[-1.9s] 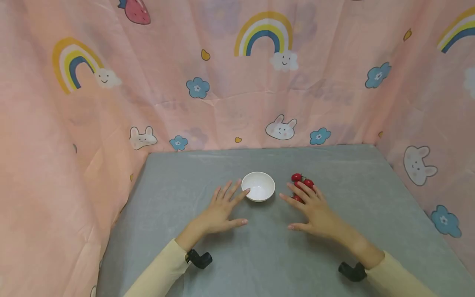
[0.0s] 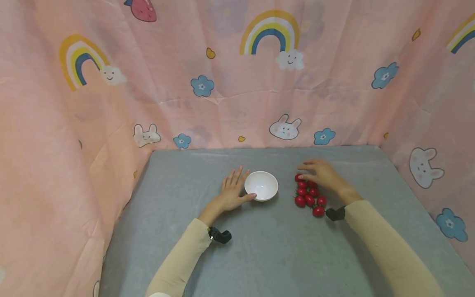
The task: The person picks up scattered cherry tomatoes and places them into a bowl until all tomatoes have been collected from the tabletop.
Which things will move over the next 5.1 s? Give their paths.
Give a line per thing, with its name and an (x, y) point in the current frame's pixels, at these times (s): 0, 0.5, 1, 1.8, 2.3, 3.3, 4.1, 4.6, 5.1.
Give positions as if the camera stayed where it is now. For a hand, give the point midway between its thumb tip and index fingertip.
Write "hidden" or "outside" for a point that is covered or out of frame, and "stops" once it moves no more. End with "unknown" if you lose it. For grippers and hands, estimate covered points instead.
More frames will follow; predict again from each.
red cherry tomato: (299, 177) (300, 177) (300, 177) (300, 174) (299, 171) (289, 169) (280, 172) (274, 174) (266, 178)
right hand: (305, 173) (307, 175) (306, 176) (307, 174) (305, 171) (296, 170) (286, 172) (280, 175) (272, 179)

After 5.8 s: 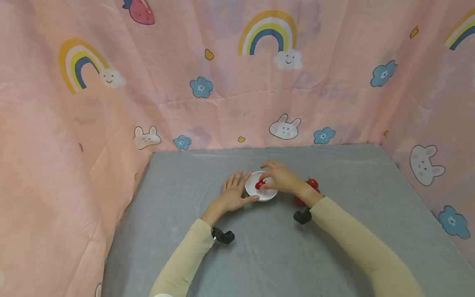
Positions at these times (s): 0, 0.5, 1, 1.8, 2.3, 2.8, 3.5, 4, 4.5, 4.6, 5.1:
right hand: (266, 184) (265, 185) (265, 186) (270, 180) (283, 177) (298, 176) (314, 178) (317, 180) stops

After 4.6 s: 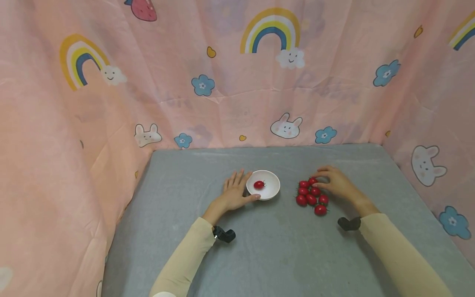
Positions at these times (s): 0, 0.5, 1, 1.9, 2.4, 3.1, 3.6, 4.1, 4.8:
red cherry tomato: (312, 181) (313, 180) (313, 175) (300, 173) (294, 172) (287, 173) (282, 174) (278, 175) (274, 178)
right hand: (319, 181) (319, 181) (319, 176) (306, 174) (300, 174) (292, 174) (288, 176) (284, 177) (280, 179)

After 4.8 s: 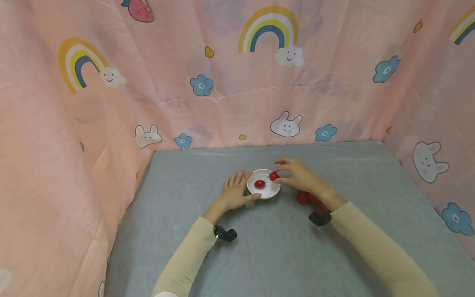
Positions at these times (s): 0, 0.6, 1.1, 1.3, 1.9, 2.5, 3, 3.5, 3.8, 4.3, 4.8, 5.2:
red cherry tomato: (274, 177) (273, 176) (273, 177) (272, 178) (270, 183) (267, 191) stops
right hand: (280, 177) (279, 177) (278, 178) (277, 179) (276, 183) (277, 182) (290, 178) (306, 179) (308, 180) (310, 181) (309, 181) (307, 178)

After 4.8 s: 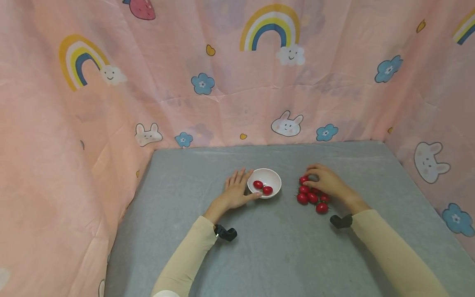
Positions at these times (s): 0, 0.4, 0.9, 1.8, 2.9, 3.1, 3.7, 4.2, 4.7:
red cherry tomato: (304, 180) (303, 176) (292, 173) (275, 173) (269, 177) (269, 178) stops
right hand: (310, 181) (308, 178) (298, 175) (280, 175) (275, 179) (274, 179) (275, 180) (280, 177) (292, 176)

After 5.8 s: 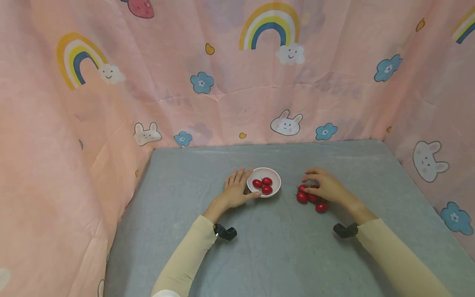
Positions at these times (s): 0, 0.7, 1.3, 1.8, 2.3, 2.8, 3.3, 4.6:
red cherry tomato: (303, 188) (303, 189) (303, 187) (303, 183) (302, 177) (295, 172) (281, 172) (273, 187)
right hand: (309, 186) (309, 188) (309, 187) (309, 184) (308, 178) (301, 173) (288, 173) (278, 178)

